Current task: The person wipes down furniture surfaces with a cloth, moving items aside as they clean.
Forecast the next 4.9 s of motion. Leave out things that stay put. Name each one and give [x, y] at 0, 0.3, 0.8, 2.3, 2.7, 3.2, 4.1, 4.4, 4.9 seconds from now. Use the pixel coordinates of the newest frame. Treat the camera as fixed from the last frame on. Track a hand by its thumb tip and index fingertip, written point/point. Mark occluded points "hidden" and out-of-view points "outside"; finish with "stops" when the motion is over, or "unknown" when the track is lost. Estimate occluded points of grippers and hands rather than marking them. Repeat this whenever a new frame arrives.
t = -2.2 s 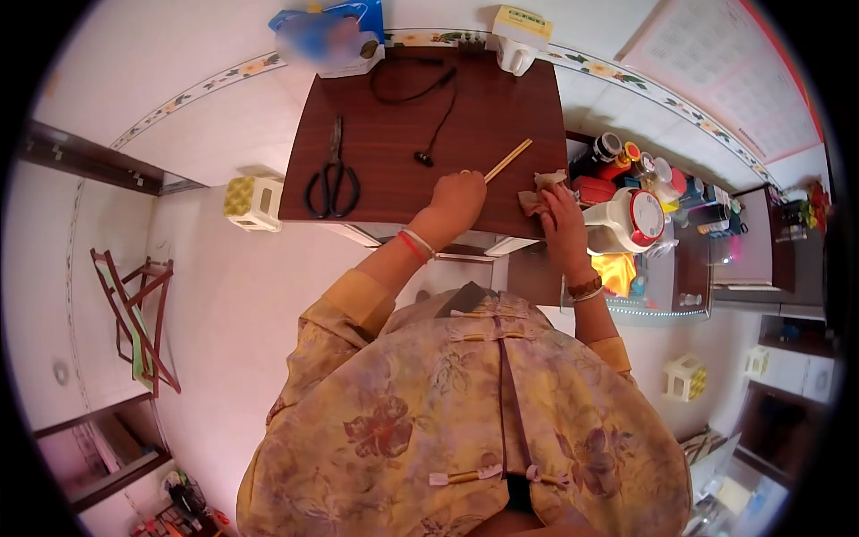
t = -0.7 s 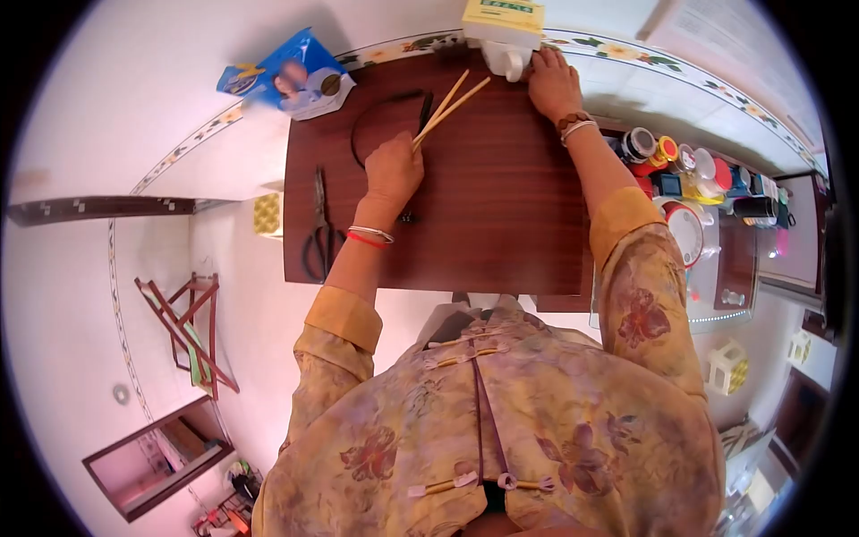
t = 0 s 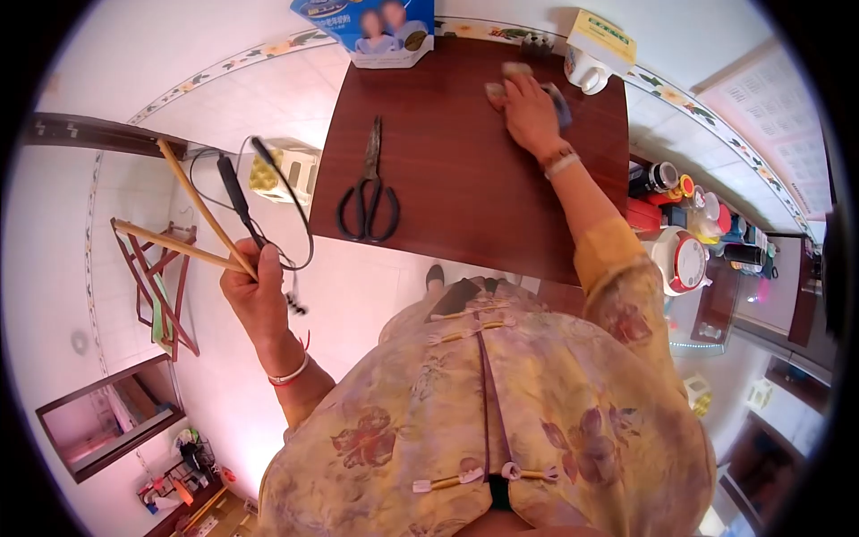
brown and grey cleaning cloth: [523, 91] [432, 177] [589, 167] [575, 141] [541, 99] [452, 79] [442, 138] [363, 225] [338, 212]
black neckband earphones: [262, 215] [265, 232] [283, 211] [334, 212] [325, 216] [328, 216] [286, 280] stops
black-handled scissors: [369, 185] [369, 185] [369, 185] [369, 185] [375, 180] [361, 197] [230, 245] stops
wooden chopstick: [204, 208] [206, 230] [226, 194] [374, 159] [380, 163] [355, 179] [206, 241] stops
wooden chopstick: [179, 246] [186, 258] [205, 219] [385, 158] [395, 165] [365, 180] [194, 266] stops
left hand: [269, 245]/[269, 250] [259, 264]/[259, 267] [274, 232]/[273, 239] [377, 210]/[364, 204] [371, 212]/[360, 211] [354, 231]/[345, 232] [245, 278]/[250, 276] stops
right hand: [505, 99]/[503, 83] [432, 196]/[416, 177] [573, 175]/[574, 156] [573, 153]/[569, 130] [532, 112]/[530, 89] [439, 91]/[436, 70] [438, 170]/[425, 153] [377, 246]/[358, 240] [345, 224]/[328, 217]

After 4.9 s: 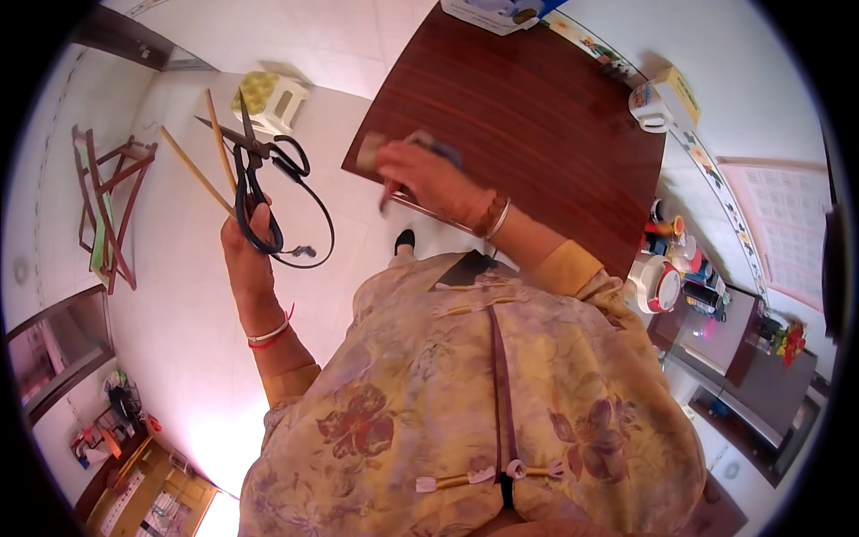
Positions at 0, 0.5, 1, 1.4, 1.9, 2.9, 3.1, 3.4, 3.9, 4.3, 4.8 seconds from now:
brown and grey cleaning cloth: [403, 154] [449, 121] [417, 40] [528, 58] [394, 151] [623, 236] [625, 230] [607, 201] [640, 207] [599, 214] [599, 211]
black neckband earphones: [298, 215] [290, 218] [289, 210] [291, 216] [309, 184] [415, 107] [395, 101] [399, 114] [399, 119] [424, 136] [378, 140]
black-handled scissors: [258, 156] [255, 160] [257, 154] [259, 156] [293, 120] [480, 93] stops
wooden chopstick: [220, 144] [224, 148] [227, 144] [228, 146] [279, 101] [512, 72] [462, 55] [482, 75] [460, 68] [409, 62] [388, 44]
wooden chopstick: [197, 170] [204, 174] [208, 175] [208, 175] [260, 119] [513, 78] [463, 57] [482, 78] [459, 69] [398, 66] [383, 50]
left hand: [263, 203]/[269, 202] [264, 205]/[269, 205] [266, 202]/[270, 204] [267, 206]/[272, 208] [297, 168]/[299, 177] [480, 112]/[470, 106] [451, 95]/[435, 92] [480, 133]/[446, 112] [460, 110]/[441, 116] [444, 124]/[442, 126] [419, 114]/[417, 109]
right hand: [407, 170]/[389, 157] [474, 111]/[472, 80] [414, 49]/[408, 31] [515, 64]/[516, 46] [409, 180]/[392, 161] [613, 250]/[623, 229] [614, 241]/[625, 221] [592, 219]/[599, 199] [628, 218]/[635, 199] [589, 234]/[593, 209] [590, 226]/[592, 204]

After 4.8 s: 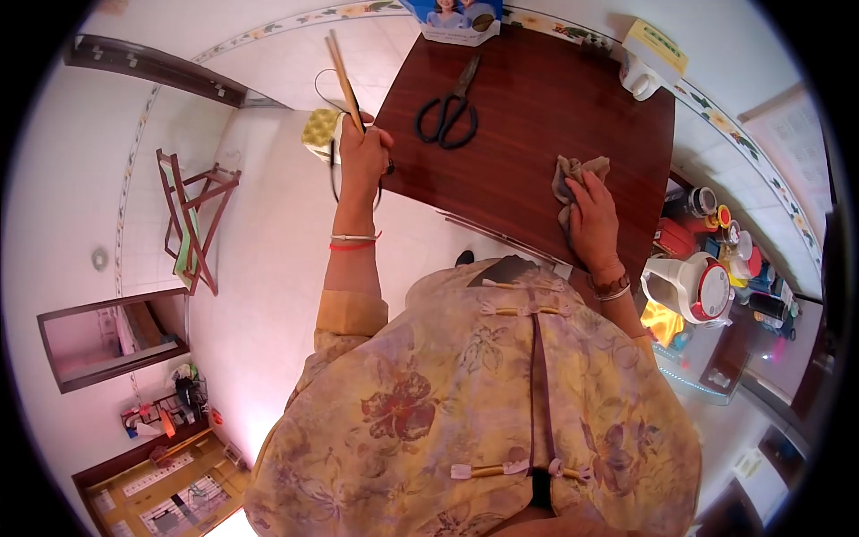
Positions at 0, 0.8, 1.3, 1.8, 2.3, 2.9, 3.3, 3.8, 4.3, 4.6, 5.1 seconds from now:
brown and grey cleaning cloth: [576, 185] [580, 182] [579, 186] [566, 203] [566, 203] [566, 203] [566, 203] [566, 203] [527, 215] [383, 279] [254, 343]
black neckband earphones: [346, 148] [418, 103] [348, 116] [297, 213] [302, 220] [310, 190] [298, 205] [301, 223] [290, 271] [264, 311] [228, 347]
wooden chopstick: [346, 79] [443, 102] [430, 100] [419, 101] [439, 73] [519, 132] [502, 108] [495, 107] [495, 107] [495, 107] hidden
wooden chopstick: [342, 85] [516, 139] [516, 139] [516, 139] [516, 139] [516, 139] [516, 139] [516, 139] [516, 139] [516, 139] hidden
left hand: [374, 124]/[375, 121] [448, 112]/[443, 110] [317, 119]/[314, 119] [286, 195]/[285, 195] [292, 211]/[293, 210] [298, 181]/[299, 181] [292, 197]/[291, 195] [280, 218]/[290, 223] [257, 281]/[269, 287] [242, 318]/[245, 319] [214, 352]/[218, 346]
right hand: [577, 206]/[571, 180] [578, 207]/[574, 182] [579, 206]/[577, 178] [475, 106]/[465, 89] [478, 120]/[468, 98] [496, 155]/[528, 134] [483, 121]/[498, 100] [512, 162]/[512, 128] [536, 228]/[526, 223] [386, 263]/[380, 259] [252, 336]/[257, 332]

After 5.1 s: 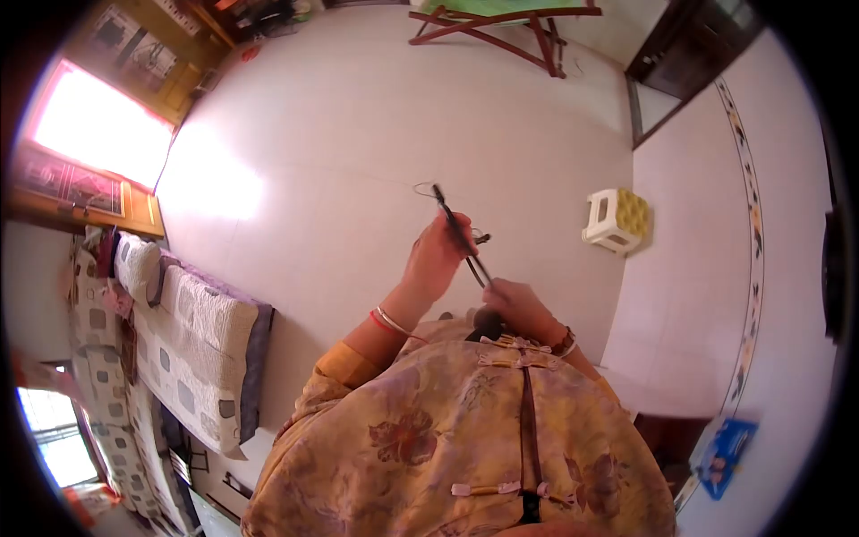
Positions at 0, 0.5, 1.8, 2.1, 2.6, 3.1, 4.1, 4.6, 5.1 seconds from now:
brown and grey cleaning cloth: [490, 321] [528, 94] outside outside outside outside outside outside outside
black neckband earphones: [460, 238] [496, 75] outside outside outside outside outside outside outside
left hand: [452, 215]/[465, 225] [405, 123]/[409, 133] outside outside outside outside outside outside outside
right hand: [489, 295]/[491, 295] [532, 85]/[532, 95] outside outside outside outside outside outside outside

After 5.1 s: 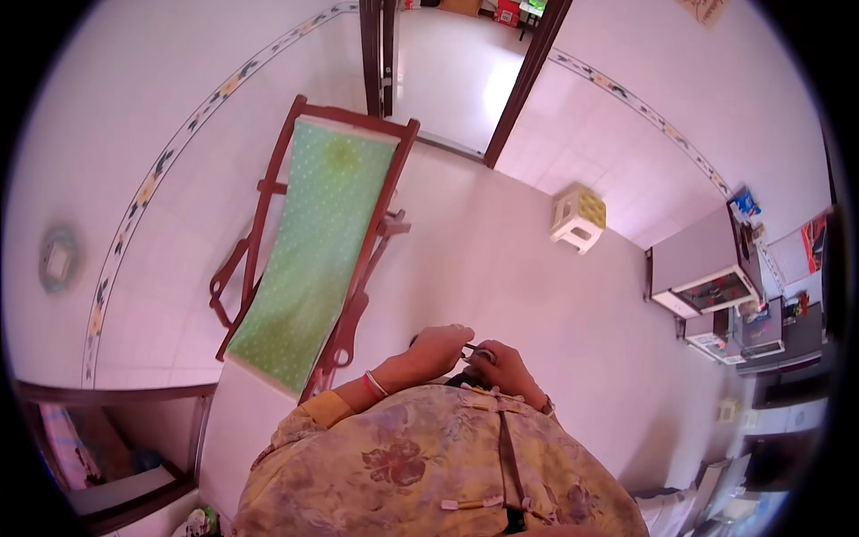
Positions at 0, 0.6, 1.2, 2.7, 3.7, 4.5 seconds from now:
brown and grey cleaning cloth: [478, 371] [503, 164] [462, 52] [516, 4] [586, 38] [618, 44]
black neckband earphones: [475, 352] [500, 151] [455, 49] [515, 3] [563, 15] [600, 27]
left hand: [463, 348]/[465, 344] [490, 144]/[490, 147] [453, 50]/[452, 50] outside [561, 13]/[559, 14] [598, 24]/[595, 25]
right hand: [472, 361]/[474, 357] [501, 155]/[499, 159] [458, 49]/[456, 51] [515, 2]/[514, 2] [594, 39]/[591, 39] [624, 46]/[621, 44]

